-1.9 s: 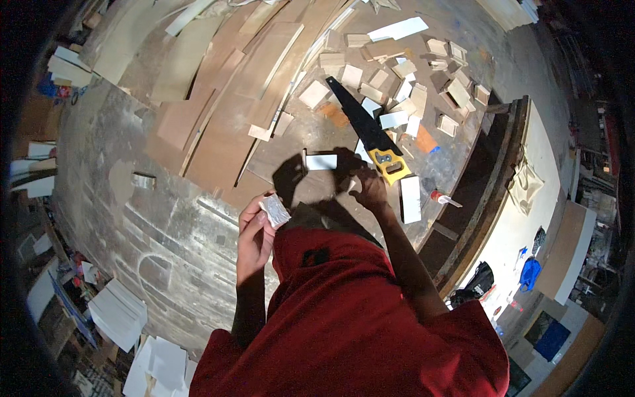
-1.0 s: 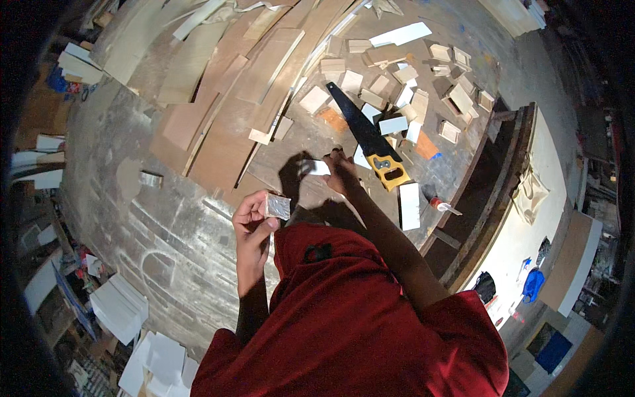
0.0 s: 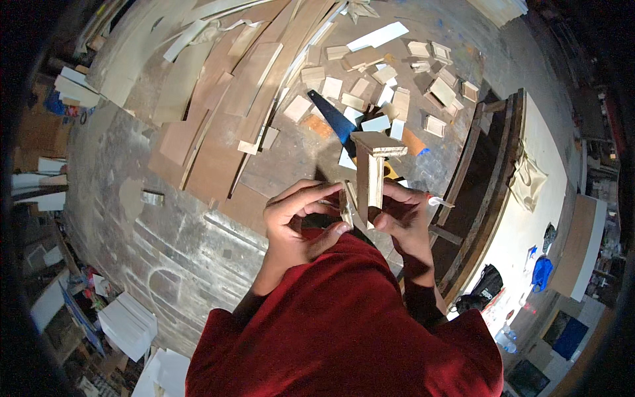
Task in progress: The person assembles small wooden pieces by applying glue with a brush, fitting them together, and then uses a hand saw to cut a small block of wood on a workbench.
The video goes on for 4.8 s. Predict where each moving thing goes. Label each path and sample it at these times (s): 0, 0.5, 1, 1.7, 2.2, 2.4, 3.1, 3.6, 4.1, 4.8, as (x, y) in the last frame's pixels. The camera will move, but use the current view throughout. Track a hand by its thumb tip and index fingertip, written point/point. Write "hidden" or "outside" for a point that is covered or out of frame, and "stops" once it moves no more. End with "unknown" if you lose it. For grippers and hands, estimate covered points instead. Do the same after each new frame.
T-shaped wooden assembly with white face: (373, 173) (366, 171) (369, 173) (407, 180) (416, 188) (409, 180) (364, 162) (362, 162) (360, 163) (366, 185)
small glue-coated plywood square: (345, 205) (351, 209) (353, 207) (373, 217) (382, 225) (377, 214) (344, 196) (345, 198) hidden hidden
left hand: (342, 220)/(340, 186) (344, 216)/(335, 190) (345, 221)/(338, 196) (370, 236)/(362, 207) (376, 250)/(363, 207) (370, 240)/(363, 215) (334, 206)/(336, 190) (338, 205)/(336, 184) (345, 207)/(339, 178) (339, 216)/(345, 180)
right hand: (372, 222)/(367, 184) (368, 228)/(366, 188) (361, 232)/(365, 187) (387, 243)/(383, 197) (401, 242)/(399, 196) (396, 231)/(389, 200) (350, 219)/(373, 170) (367, 201)/(373, 170) (358, 199)/(368, 169) (358, 221)/(364, 192)

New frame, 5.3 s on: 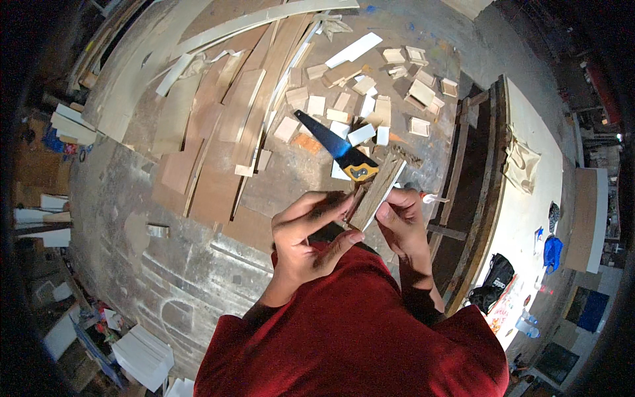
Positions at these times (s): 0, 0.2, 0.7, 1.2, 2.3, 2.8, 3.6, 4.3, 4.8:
T-shaped wooden assembly with white face: (381, 187) (391, 189) (392, 187) (392, 185) (389, 191) (365, 168) (313, 179) (283, 192) (301, 216)
small glue-coated plywood square: (355, 206) (364, 207) (370, 211) (369, 209) (357, 208) hidden hidden (299, 208) (309, 239)
left hand: (358, 232)/(351, 197) (354, 233)/(356, 203) (358, 233)/(363, 211) (355, 226)/(363, 208) (367, 229)/(355, 197) (351, 192)/(343, 179) (319, 187)/(307, 178) (281, 192)/(282, 178) (298, 218)/(297, 196)
right hand: (377, 207)/(362, 195) (383, 210)/(364, 194) (389, 213)/(367, 193) (388, 210)/(368, 191) (379, 213)/(364, 198) (361, 193)/(357, 180) (319, 200)/(335, 185) (323, 217)/(332, 194) (330, 210)/(331, 189)

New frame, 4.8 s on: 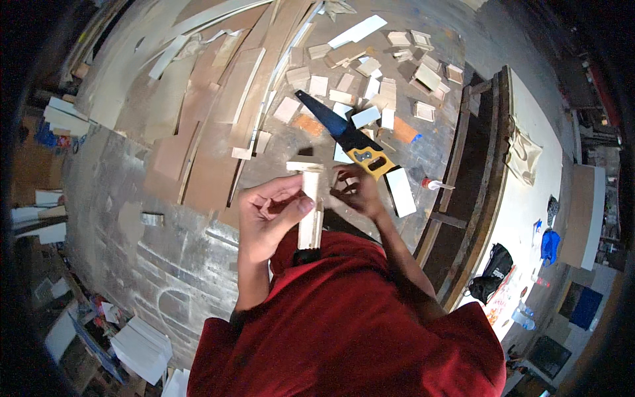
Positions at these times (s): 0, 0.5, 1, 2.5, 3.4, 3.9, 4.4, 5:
T-shaped wooden assembly with white face: (311, 200) (353, 218) (374, 228) (390, 217) (389, 213) (389, 215) (392, 216) (394, 218)
small plywood square: (334, 182) (384, 204) (393, 218) (417, 216) (410, 218) (410, 215) (413, 217) (414, 219)
left hand: (307, 202)/(306, 178) (353, 225)/(351, 199) (374, 231)/(374, 204) (387, 242)/(381, 218) (388, 234)/(385, 207) (385, 231)/(382, 202) (387, 233)/(382, 210) (392, 234)/(384, 215)
right hand: (335, 194)/(336, 171) (372, 220)/(393, 175) (385, 231)/(402, 194) (404, 235)/(425, 203) (404, 229)/(420, 196) (405, 223)/(420, 194) (408, 223)/(426, 194) (409, 225)/(427, 195)

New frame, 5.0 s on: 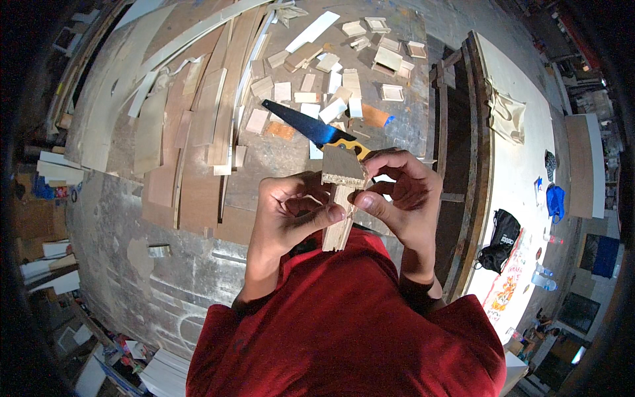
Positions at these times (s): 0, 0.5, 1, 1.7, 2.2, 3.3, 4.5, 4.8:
T-shaped wooden assembly with white face: (341, 196) (340, 196) (339, 198) (349, 202) (348, 200) (349, 193) (354, 184) (354, 183)
small plywood square: (359, 192) (359, 192) (372, 179) (368, 201) (367, 200) (366, 189) stops
left hand: (341, 211)/(333, 195) (342, 210)/(334, 198) (338, 206)/(334, 181) (350, 218)/(344, 198) (349, 216)/(343, 194) (350, 205)/(347, 178) (355, 200)/(349, 170) (353, 200)/(349, 175)
right hand: (355, 198)/(368, 165) (353, 198)/(366, 166) (362, 198)/(384, 162) (362, 210)/(380, 188) (361, 215)/(376, 184) (362, 205)/(375, 168) (372, 183)/(375, 160) (369, 183)/(373, 160)

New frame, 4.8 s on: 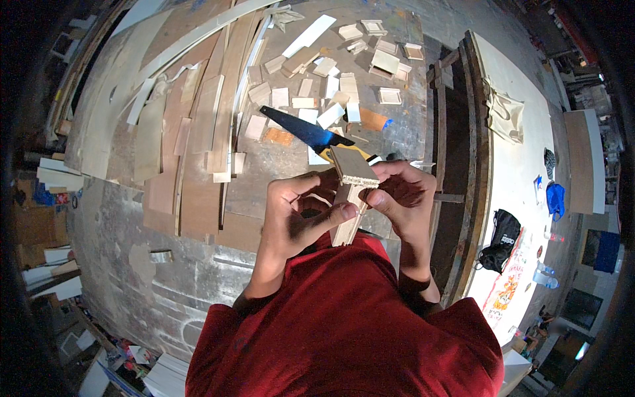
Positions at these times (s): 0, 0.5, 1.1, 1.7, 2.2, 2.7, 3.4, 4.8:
T-shaped wooden assembly with white face: (351, 194) (359, 189) (401, 179) (405, 170) (388, 163) (367, 153) (377, 169) (345, 166)
small plywood square: (364, 198) (372, 191) (408, 185) (412, 178) (397, 175) (384, 157) (401, 171) (391, 166)
left hand: (351, 210)/(346, 185) (362, 202)/(355, 182) (403, 188)/(393, 172) (404, 187)/(399, 155) (388, 182)/(379, 166) (368, 189)/(365, 162) (375, 206)/(377, 174) (349, 201)/(347, 167)
right hand: (366, 193)/(370, 170) (375, 188)/(377, 168) (411, 175)/(403, 164) (416, 170)/(409, 157) (400, 167)/(397, 154) (379, 176)/(389, 151) (394, 192)/(406, 158) (390, 173)/(393, 149)

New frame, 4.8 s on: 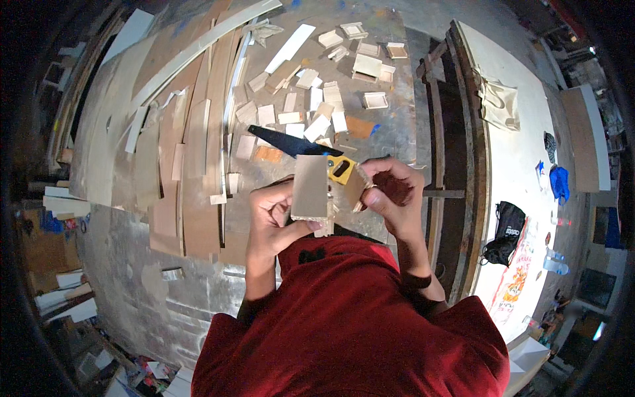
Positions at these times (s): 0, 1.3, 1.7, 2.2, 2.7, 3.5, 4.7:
T-shaped wooden assembly with white face: (312, 194) (283, 199) (282, 204) stops
small plywood square: (357, 188) (383, 187) (353, 208) (362, 203) (365, 195) (362, 192) (391, 202)
glue brush stick: hidden (414, 167) (414, 167) (414, 167) (412, 169) (408, 170) (450, 203)
left hand: (321, 225)/(316, 192) (284, 212)/(269, 192) (338, 221)/(340, 190) (358, 214)/(359, 187) (366, 208)/(355, 174) (356, 205)/(357, 168) (387, 228)/(379, 178)
right hand: (355, 196)/(359, 170) (393, 184)/(381, 181) (362, 196)/(349, 205) (398, 184)/(392, 190) (418, 167)/(417, 174) (414, 163)/(417, 173) (488, 209)/(476, 207)

